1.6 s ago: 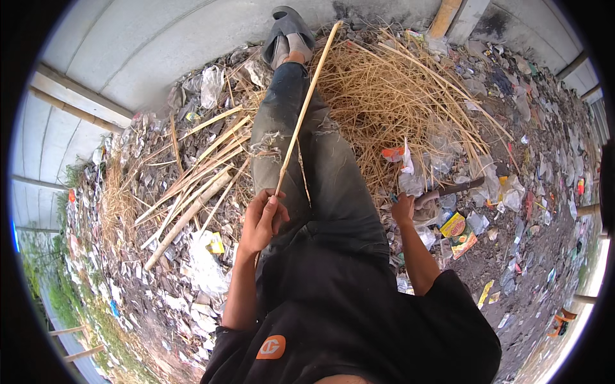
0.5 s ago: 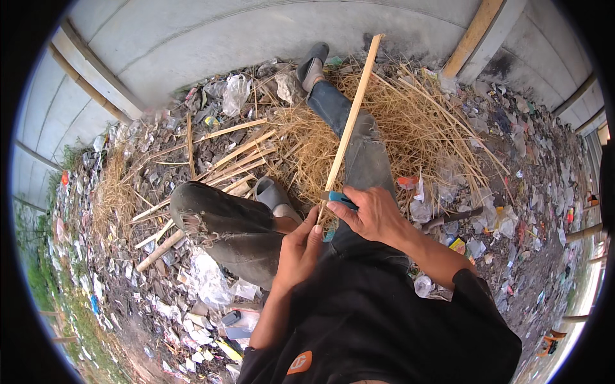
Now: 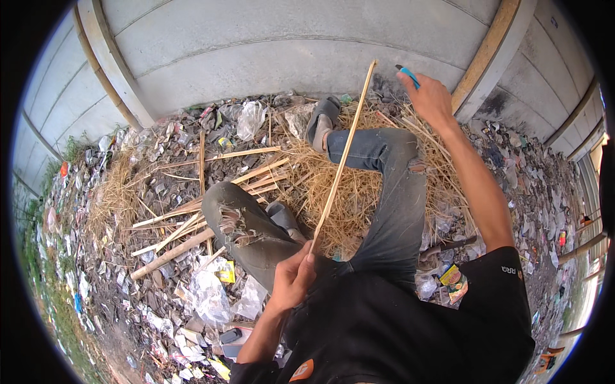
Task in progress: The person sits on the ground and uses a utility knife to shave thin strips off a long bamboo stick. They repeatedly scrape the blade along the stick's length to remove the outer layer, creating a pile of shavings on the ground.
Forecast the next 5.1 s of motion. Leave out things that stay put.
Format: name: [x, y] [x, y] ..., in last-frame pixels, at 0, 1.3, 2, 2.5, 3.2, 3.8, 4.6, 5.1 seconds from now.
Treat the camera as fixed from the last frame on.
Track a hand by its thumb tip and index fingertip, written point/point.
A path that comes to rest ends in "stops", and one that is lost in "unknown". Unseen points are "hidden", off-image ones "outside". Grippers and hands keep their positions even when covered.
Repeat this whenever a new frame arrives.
long bamboo strip: [337, 179] [338, 140] [343, 142] [330, 156] [334, 150] [344, 167] [316, 170] [334, 161]
blue utility knife: [410, 77] [456, 92] [368, 141] [357, 121] [373, 121] [395, 104] [416, 100] [352, 168]
left hand: [312, 260]/[317, 244] [332, 160]/[339, 172] [337, 160]/[337, 155] [328, 175]/[324, 168] [323, 166]/[332, 163] [332, 183]/[337, 177] [313, 181]/[319, 175] [334, 172]/[338, 163]
right hand: [400, 75]/[416, 96] [459, 73]/[457, 80] [362, 142]/[371, 149] [350, 121]/[363, 135] [366, 120]/[378, 133] [387, 102]/[398, 117] [408, 98]/[413, 110] [345, 169]/[360, 175]

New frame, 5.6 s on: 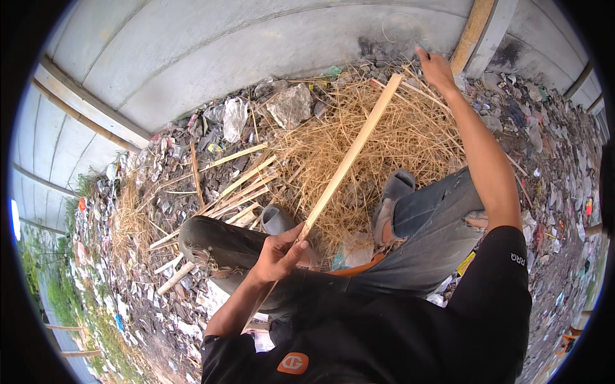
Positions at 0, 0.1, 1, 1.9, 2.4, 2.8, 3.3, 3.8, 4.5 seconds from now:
long bamboo strip: [327, 195] [299, 200] [330, 206] [298, 150] [300, 156] [261, 164] [299, 161] [306, 165] [289, 172]
blue utility knife: [426, 56] [437, 51] [390, 74] [352, 153] [345, 178] [359, 158] [352, 170] stops
left hand: [304, 243]/[307, 221] [292, 246]/[290, 225] [330, 239]/[325, 221] [315, 166]/[305, 160] [326, 183]/[307, 167] [291, 184]/[273, 175] [324, 174]/[322, 174] [326, 180]/[319, 178] [316, 178]/[308, 179]
right hand: [416, 47]/[426, 68] [426, 43]/[433, 64] [381, 71]/[402, 96] [343, 165]/[361, 156] [339, 187]/[353, 176] [348, 170]/[371, 165] [344, 183]/[362, 174] [347, 182]/[364, 174] [344, 184]/[361, 179]

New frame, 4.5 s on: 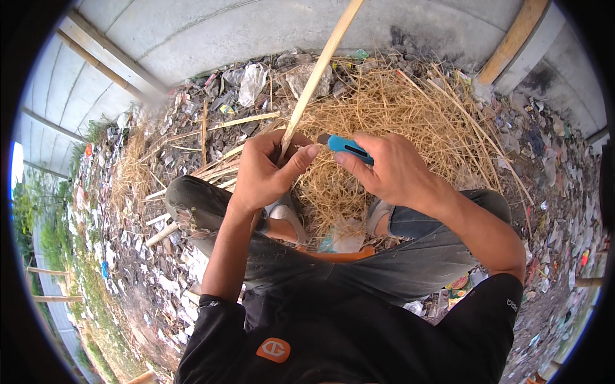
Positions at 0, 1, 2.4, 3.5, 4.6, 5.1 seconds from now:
long bamboo strip: [287, 137] [276, 134] [305, 135] [299, 135] [298, 135] [253, 125]
blue utility knife: [353, 150] [351, 134] [348, 151] [345, 150] [344, 150] [371, 105]
left hand: [314, 148]/[306, 148] [301, 135]/[299, 140] [316, 155]/[314, 153] [314, 148]/[315, 154] [315, 154]/[316, 156] [263, 128]/[275, 141]
right hand: [342, 161]/[362, 160] [342, 148]/[350, 150] [348, 155]/[356, 148] [345, 155]/[355, 149] [345, 156]/[354, 143] [364, 115]/[371, 137]

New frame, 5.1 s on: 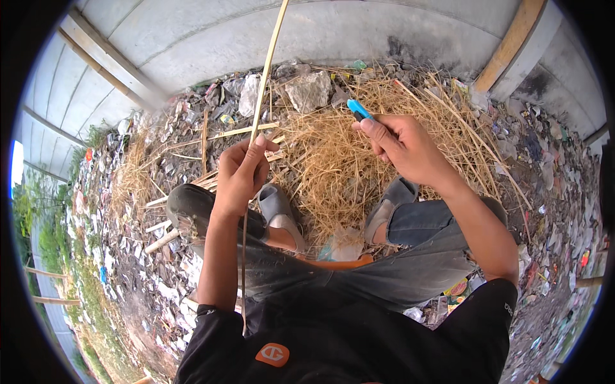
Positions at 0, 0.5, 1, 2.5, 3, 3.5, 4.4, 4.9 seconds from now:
long bamboo strip: [254, 136] [265, 139] [264, 142] [272, 143] [273, 143] [273, 143] [272, 143] [302, 137]
blue utility knife: [366, 117] [383, 115] [380, 120] [381, 138] [381, 135] [377, 125] [374, 126] [359, 140]
left hand: [264, 140]/[274, 152] [272, 141]/[287, 153] [272, 145]/[287, 156] [281, 148]/[294, 157] [281, 149]/[295, 159] [280, 148]/[294, 159] [280, 147]/[293, 157] [294, 144]/[314, 149]
right hand: [359, 127]/[367, 147] [374, 119]/[360, 119] [375, 115]/[364, 130] [371, 121]/[381, 152] [376, 124]/[362, 120] [376, 124]/[363, 108] [373, 127]/[359, 116] [350, 142]/[362, 150]

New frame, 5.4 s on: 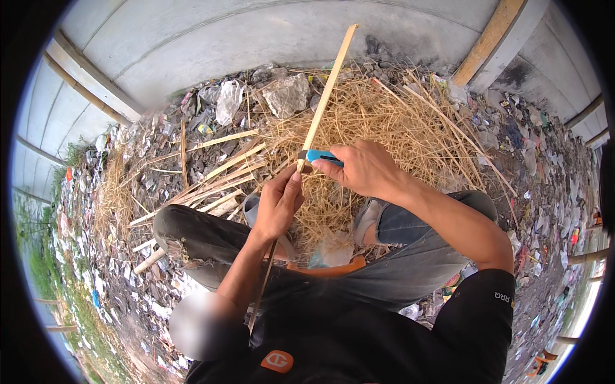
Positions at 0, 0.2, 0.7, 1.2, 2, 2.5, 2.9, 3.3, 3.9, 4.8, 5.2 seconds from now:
long bamboo strip: [302, 161] [327, 185] [299, 164] [295, 163] [292, 169] [322, 177] [312, 173] [312, 176] [309, 174] [318, 174] [315, 155]
blue utility knife: [327, 158] [431, 63] [329, 146] [327, 160] [345, 136] [396, 81] [333, 155] [346, 156] [461, 74] [356, 127] [318, 176]
left hand: [298, 175]/[310, 175] [296, 220]/[309, 216] [299, 184]/[301, 178] [293, 189]/[291, 175] [292, 192]/[286, 177] [315, 195]/[312, 182] [310, 194]/[308, 181] [308, 195]/[313, 193] [300, 203]/[311, 198] [301, 199]/[318, 198] [290, 200]/[306, 197]
right hand: [317, 163]/[346, 167] [417, 60]/[428, 90] [318, 148]/[346, 159] [318, 165]/[351, 173] [335, 136]/[368, 155] [375, 83]/[397, 112] [327, 149]/[357, 165] [333, 161]/[365, 173] [445, 60]/[452, 93] [346, 127]/[375, 149] [307, 183]/[340, 185]

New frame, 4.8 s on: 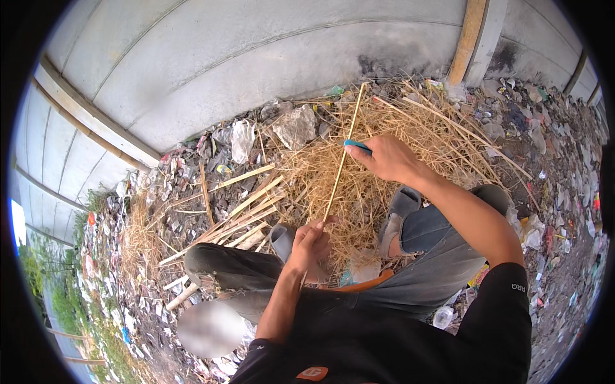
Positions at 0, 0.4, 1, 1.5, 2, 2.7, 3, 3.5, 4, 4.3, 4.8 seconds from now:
long bamboo strip: [332, 197] [327, 180] [334, 191] [325, 204] [345, 208] [334, 210] [333, 211] [328, 205] [324, 201] [345, 208] [314, 200]
blue utility knife: [359, 147] [332, 198] [346, 204] [340, 208] [392, 103] [395, 93] [360, 141] [335, 218] [340, 203] [408, 98] [337, 194]
left hand: [320, 222]/[336, 219] [310, 225]/[325, 220] [330, 227]/[339, 214] [327, 239]/[332, 212] [342, 245]/[351, 219] [332, 241]/[339, 218] [330, 236]/[338, 217] [329, 228]/[335, 219] [325, 229]/[328, 213] [332, 251]/[338, 233] [315, 227]/[318, 211]
right hand: [350, 149]/[381, 164] [322, 206]/[354, 204] [337, 214]/[364, 207] [330, 218]/[358, 212] [382, 104]/[405, 124] [381, 94]/[398, 113] [345, 149]/[364, 162] [328, 220]/[353, 223] [333, 209]/[360, 212] [399, 93]/[415, 122] [329, 200]/[358, 205]

